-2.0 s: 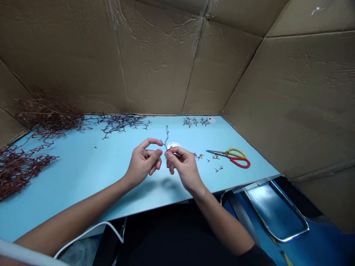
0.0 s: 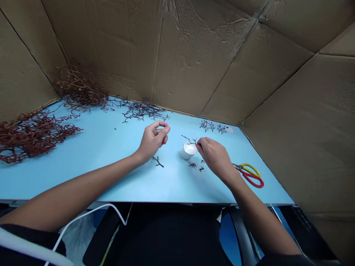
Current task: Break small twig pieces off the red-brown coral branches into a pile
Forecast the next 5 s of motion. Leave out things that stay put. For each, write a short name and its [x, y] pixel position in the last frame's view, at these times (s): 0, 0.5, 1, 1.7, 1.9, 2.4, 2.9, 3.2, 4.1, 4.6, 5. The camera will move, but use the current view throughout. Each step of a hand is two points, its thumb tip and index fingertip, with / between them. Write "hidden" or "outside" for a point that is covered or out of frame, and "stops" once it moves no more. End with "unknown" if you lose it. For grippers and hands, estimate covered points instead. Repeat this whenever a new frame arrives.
dark brown forked twig: [190, 141] [185, 143] [189, 143] [189, 146] [196, 143] [202, 142] [199, 142] [192, 144] [202, 141] [219, 118] [215, 119]
small red-brown twig pieces: [192, 165] [192, 165] [192, 165] [192, 165] [192, 165] [192, 165] [192, 165] [192, 165] [192, 165] [195, 165] [192, 157]
left hand: [172, 128]/[168, 131] [172, 128]/[168, 131] [172, 129]/[169, 131] [172, 129]/[169, 132] [172, 130]/[169, 132] [176, 136]/[174, 136] [172, 133]/[173, 130] [169, 127]/[167, 125] [177, 136]/[175, 138] [190, 169]/[189, 166] [187, 165]/[188, 168]
right hand: [199, 145]/[199, 149] [194, 149]/[194, 153] [199, 147]/[199, 151] [199, 150]/[199, 155] [205, 148]/[205, 153] [210, 149]/[209, 154] [209, 147]/[209, 149] [202, 147]/[201, 149] [210, 148]/[209, 150] [223, 126]/[219, 128] [222, 127]/[216, 128]

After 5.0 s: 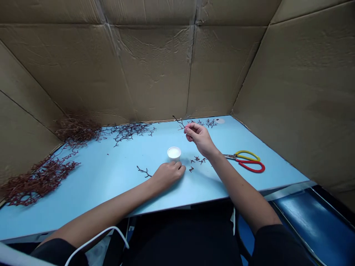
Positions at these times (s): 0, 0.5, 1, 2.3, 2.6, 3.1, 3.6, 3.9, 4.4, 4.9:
dark brown forked twig: [179, 123] [166, 126] [152, 139] [152, 143] [152, 145] [150, 144] [154, 141] [156, 140] [156, 141] [152, 146]
small red-brown twig pieces: [174, 162] [161, 153] [146, 147] [150, 152] [151, 152] [149, 150] [151, 149] [149, 148] [149, 149] [150, 152]
left hand: [175, 170]/[178, 172] [162, 152]/[162, 157] [146, 145]/[150, 151] [151, 150]/[154, 154] stops
right hand: [184, 128]/[186, 130] [170, 132]/[173, 138] [158, 142]/[160, 150] [159, 144]/[163, 150] [159, 145]/[162, 150] [156, 145]/[161, 151] [160, 143]/[163, 148] [162, 142]/[165, 145] [163, 142]/[166, 144] [161, 152]/[163, 153]

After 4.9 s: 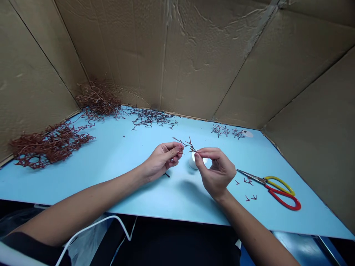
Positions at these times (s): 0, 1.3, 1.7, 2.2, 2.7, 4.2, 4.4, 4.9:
dark brown forked twig: [186, 144] [184, 146] [184, 146] [185, 148] [186, 150] [191, 148] [189, 151] [190, 154]
left hand: [186, 147]/[183, 151] [186, 145]/[183, 149] [186, 148]/[184, 151] [187, 149]/[185, 152] [186, 151]/[184, 154] [183, 144]/[181, 142] stops
right hand: [196, 155]/[199, 157] [195, 153]/[190, 152] [192, 153]/[190, 152] [192, 155]/[189, 157] [191, 155]/[191, 160] [193, 150]/[193, 151] [191, 153]/[192, 155] [192, 158]/[194, 149]

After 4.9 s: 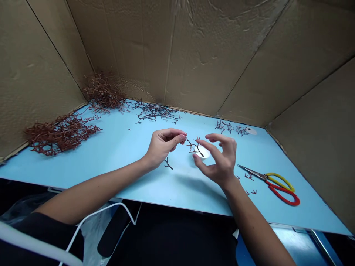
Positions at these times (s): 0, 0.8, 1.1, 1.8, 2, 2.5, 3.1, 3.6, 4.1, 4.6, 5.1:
dark brown forked twig: [194, 146] [197, 149] [197, 147] [197, 147] [196, 148] [196, 149] [197, 151] [243, 125] [235, 129] hidden hidden
small red-brown twig pieces: [185, 137] [185, 139] [187, 141] [189, 144] [189, 144] [188, 145] [189, 148] hidden hidden hidden hidden
left hand: [188, 137]/[187, 137] [189, 137]/[183, 137] [191, 141]/[186, 139] [192, 143]/[188, 141] [192, 143]/[188, 141] [191, 145]/[187, 142] [191, 148]/[187, 145] [188, 138]/[186, 137] [189, 142]/[187, 140] [183, 130]/[172, 140] [183, 129]/[182, 141]
right hand: [196, 150]/[198, 142] [195, 145]/[194, 146] [195, 143]/[194, 145] [195, 144]/[193, 145] [194, 145]/[192, 146] [192, 146]/[191, 149] [190, 149]/[189, 151] [241, 123]/[240, 125] [235, 126]/[239, 126] [242, 121]/[240, 129] [225, 131]/[225, 136]

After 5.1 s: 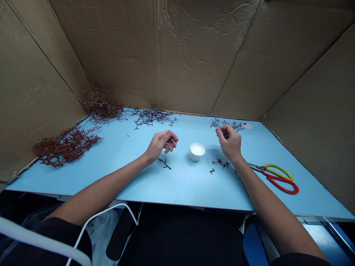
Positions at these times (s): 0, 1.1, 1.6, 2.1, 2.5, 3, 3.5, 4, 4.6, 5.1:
left hand: [175, 130]/[177, 141] [166, 125]/[163, 140] [173, 129]/[176, 135] [177, 135]/[176, 139] [173, 129]/[167, 142] [169, 126]/[167, 135] [163, 129]/[168, 126] [169, 126]/[163, 124] [171, 127]/[164, 142] [172, 134]/[173, 131]
right hand: [217, 128]/[219, 133] [217, 131]/[216, 142] [217, 131]/[217, 140] [212, 134]/[212, 135] [215, 131]/[212, 136] [217, 130]/[214, 133] [221, 129]/[218, 127] [222, 130]/[216, 128] [224, 127]/[219, 132] [225, 128]/[226, 122]

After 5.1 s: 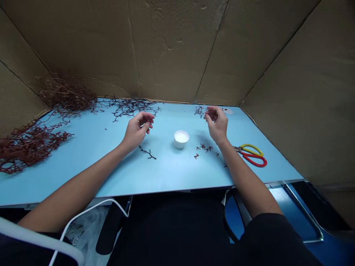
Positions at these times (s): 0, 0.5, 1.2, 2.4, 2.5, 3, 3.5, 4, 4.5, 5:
dark brown forked twig: [148, 153] [148, 153] [148, 153] [175, 129] [173, 129] [173, 132] [181, 132] [181, 136] [181, 133] [177, 133]
left hand: [152, 123]/[153, 120] [148, 118]/[151, 120] [139, 149]/[145, 149] [165, 125]/[167, 127] [164, 125]/[166, 128] [163, 128]/[165, 130] [170, 131]/[171, 133] [168, 135]/[170, 138] [170, 134]/[170, 136] [167, 130]/[166, 134]
right hand: [206, 113]/[206, 107] [229, 136]/[223, 135] [194, 173]/[190, 168] [185, 131]/[185, 134] [183, 132]/[183, 135] [182, 134]/[183, 137] [193, 132]/[193, 134] [191, 135]/[192, 139] [192, 130]/[192, 134] [187, 131]/[187, 135]

